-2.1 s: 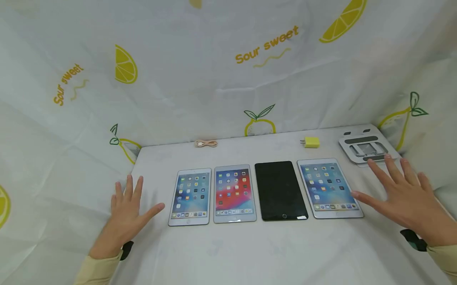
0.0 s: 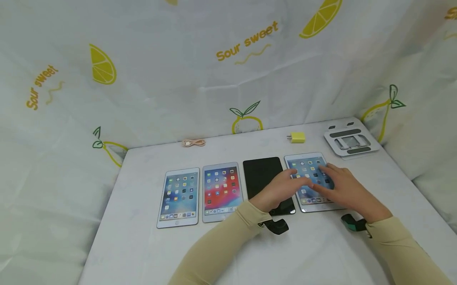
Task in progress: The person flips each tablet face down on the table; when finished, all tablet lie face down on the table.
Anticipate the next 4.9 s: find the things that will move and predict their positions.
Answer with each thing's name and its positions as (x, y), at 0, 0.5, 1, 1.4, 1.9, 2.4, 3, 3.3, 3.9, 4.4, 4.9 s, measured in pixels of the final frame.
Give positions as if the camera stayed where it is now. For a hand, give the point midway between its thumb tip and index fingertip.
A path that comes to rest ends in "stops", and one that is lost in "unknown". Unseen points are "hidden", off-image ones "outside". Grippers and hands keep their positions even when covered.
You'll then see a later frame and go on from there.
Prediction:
large gold tablet with blue screen: (313, 181) (313, 180) (312, 180) (310, 178) (306, 177) (303, 177) (299, 175) (297, 174) (296, 173) (297, 173) (307, 174)
left hand: (311, 176) (307, 172) (304, 169) (299, 165) (301, 164) (302, 167) (299, 158) (298, 157) (299, 157) (301, 160) (308, 169)
right hand: (322, 177) (321, 176) (320, 175) (315, 174) (311, 171) (307, 170) (301, 168) (300, 167) (299, 166) (302, 162) (316, 161)

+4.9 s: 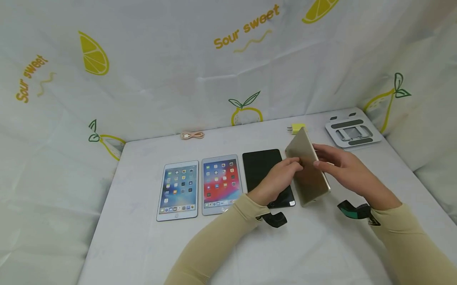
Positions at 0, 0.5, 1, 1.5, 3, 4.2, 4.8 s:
gray tablet with black screen: (268, 178) (268, 178) (268, 178) (268, 178) (265, 178) (262, 175) (257, 174)
left hand: (309, 163) (310, 169) (309, 168) (309, 167) (259, 167) (250, 157) (246, 154)
right hand: (318, 154) (335, 156) (342, 165) (339, 166) (274, 166) (267, 167) (260, 168)

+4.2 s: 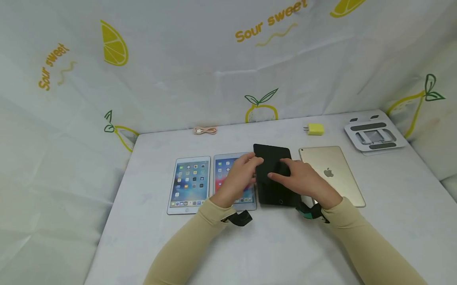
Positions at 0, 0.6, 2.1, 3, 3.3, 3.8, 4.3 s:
gray tablet with black screen: (276, 175) (272, 174) (266, 171) (264, 171) (269, 171) (278, 171) (287, 174)
left hand: (264, 156) (261, 153) (263, 150) (266, 150) (271, 154) (278, 162) (280, 169)
right hand: (282, 168) (274, 168) (269, 164) (268, 164) (273, 162) (288, 161) (305, 164)

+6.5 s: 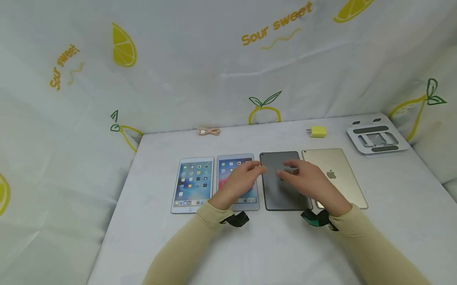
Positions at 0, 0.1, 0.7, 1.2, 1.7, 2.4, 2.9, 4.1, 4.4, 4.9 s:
gold tablet with red screen: (237, 181) (237, 181) (237, 181) (236, 182) (236, 180) (235, 177) (234, 175) (231, 175) stops
left hand: (269, 166) (258, 164) (233, 169) (232, 169) (228, 165) (224, 159) (225, 157) (228, 156) stops
right hand: (287, 170) (274, 168) (245, 174) (244, 174) (244, 173) (240, 173) (237, 171) (232, 168) stops

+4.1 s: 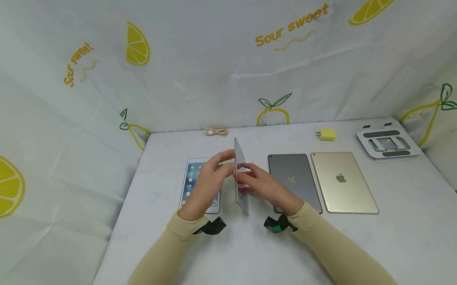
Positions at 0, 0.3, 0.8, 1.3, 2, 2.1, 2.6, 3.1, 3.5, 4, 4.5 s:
gold tablet with red screen: (241, 177) (240, 177) (240, 176) (251, 177) (254, 180) (252, 180) (249, 182) stops
left hand: (239, 157) (239, 158) (241, 158) (249, 167) (246, 169) stops
right hand: (242, 169) (242, 169) (244, 168) (258, 167) (272, 173) (271, 174) (273, 180) (272, 182) (270, 184) stops

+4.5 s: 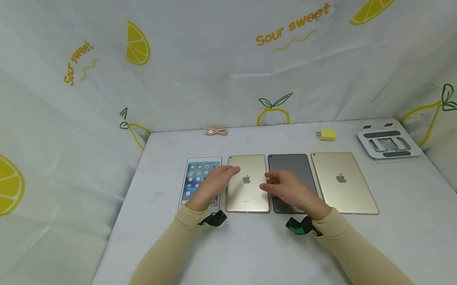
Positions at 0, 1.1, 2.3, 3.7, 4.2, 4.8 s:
small white tablet with blue screen: (200, 184) (200, 184) (197, 180) (205, 174) stops
left hand: (243, 169) (191, 176) (187, 166) (204, 158) (208, 158) (209, 158)
right hand: (268, 182) (215, 181) (213, 177) (211, 169) stops

